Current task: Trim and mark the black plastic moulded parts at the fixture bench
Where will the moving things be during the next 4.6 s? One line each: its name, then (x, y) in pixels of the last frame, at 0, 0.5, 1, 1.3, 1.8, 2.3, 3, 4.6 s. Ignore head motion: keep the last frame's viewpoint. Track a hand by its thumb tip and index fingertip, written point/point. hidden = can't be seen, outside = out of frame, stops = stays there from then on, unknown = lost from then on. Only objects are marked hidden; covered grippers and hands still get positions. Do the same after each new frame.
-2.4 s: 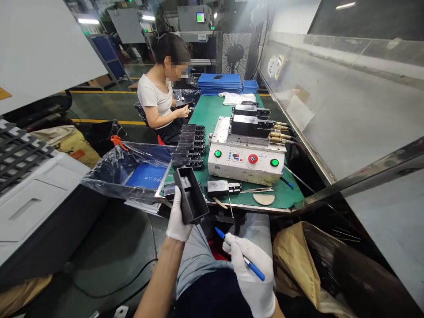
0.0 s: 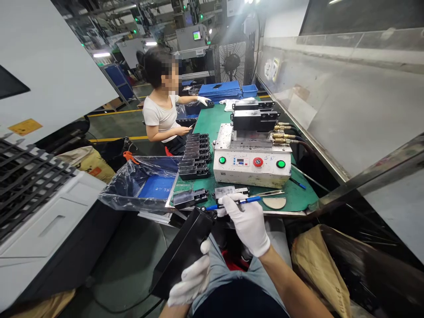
blue pen-shaped deburring tool: (233, 203) (263, 206) (275, 219) (273, 219) (253, 261) (234, 265) (235, 257) (252, 198)
black plastic moulded housing: (182, 254) (182, 202) (198, 151) (193, 152) stops
black plastic moulded housing: (231, 193) (231, 193) (231, 193) (234, 193) (220, 196) (216, 196) (191, 205) (197, 243)
left hand: (193, 230)/(206, 237) (181, 178)/(188, 180) (197, 154)/(197, 146) (235, 204)/(234, 187) (224, 189)/(218, 179) (218, 187)/(212, 178) (193, 191)/(205, 181) (215, 227)/(229, 244)
right hand: (223, 195)/(220, 203) (256, 199)/(251, 206) (267, 212)/(262, 217) (264, 210)/(260, 210) (246, 254)/(238, 242) (228, 256)/(219, 243) (226, 248)/(217, 240) (244, 190)/(237, 195)

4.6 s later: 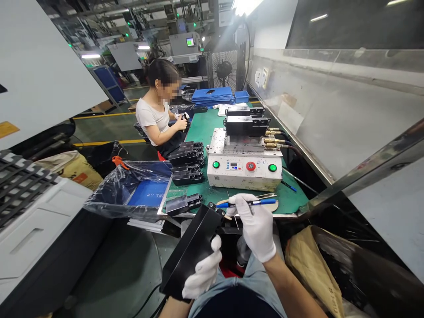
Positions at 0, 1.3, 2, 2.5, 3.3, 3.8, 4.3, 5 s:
blue pen-shaped deburring tool: (245, 203) (243, 204) (234, 220) (231, 231) (295, 219) (296, 174) (290, 175) hidden
black plastic moulded housing: (191, 252) (216, 246) (212, 246) (210, 238) (187, 159) (200, 159) (200, 159) hidden
black plastic moulded housing: (246, 126) (246, 126) (246, 126) (246, 126) (246, 126) (246, 126) (246, 126) (208, 147)
left hand: (210, 234)/(223, 251) (219, 260)/(219, 230) (219, 254)/(218, 226) (219, 247)/(218, 222) (188, 165)/(192, 154) (190, 164)/(193, 159) (243, 126)/(240, 113) (200, 153)/(197, 141)
right hand: (238, 196)/(231, 200) (234, 201)/(229, 207) (222, 217)/(220, 225) (219, 226)/(215, 232) (284, 213)/(277, 211) (297, 172)/(293, 170) (285, 175)/(281, 177) (258, 112)/(260, 101)

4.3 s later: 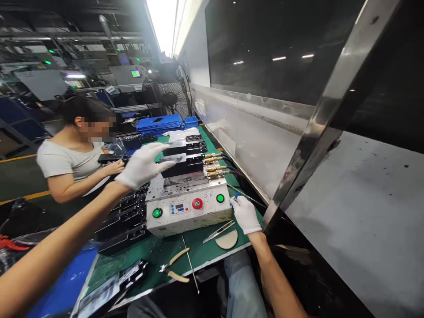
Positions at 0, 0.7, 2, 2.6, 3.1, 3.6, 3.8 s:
black plastic moulded housing: (183, 165) (122, 204) (109, 262) hidden hidden hidden hidden
black plastic moulded housing: (184, 150) (180, 150) (157, 105) (95, 269) hidden hidden hidden
left hand: (172, 163)/(169, 148) (112, 215)/(107, 198) outside outside unknown
right hand: (232, 199)/(230, 202) (187, 145)/(189, 133) (136, 108)/(149, 101) (80, 300)/(82, 254) unknown

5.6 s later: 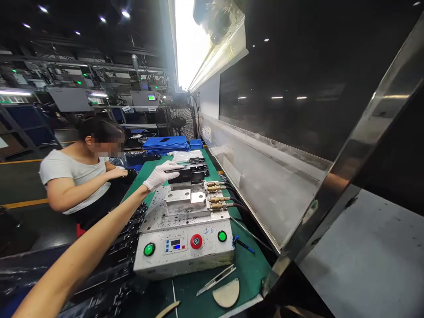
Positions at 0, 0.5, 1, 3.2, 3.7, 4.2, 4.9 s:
black plastic moulded housing: hidden outside outside (185, 197) stops
left hand: (181, 173)/(184, 166) (197, 203)/(203, 193) outside (185, 169)/(182, 172) unknown

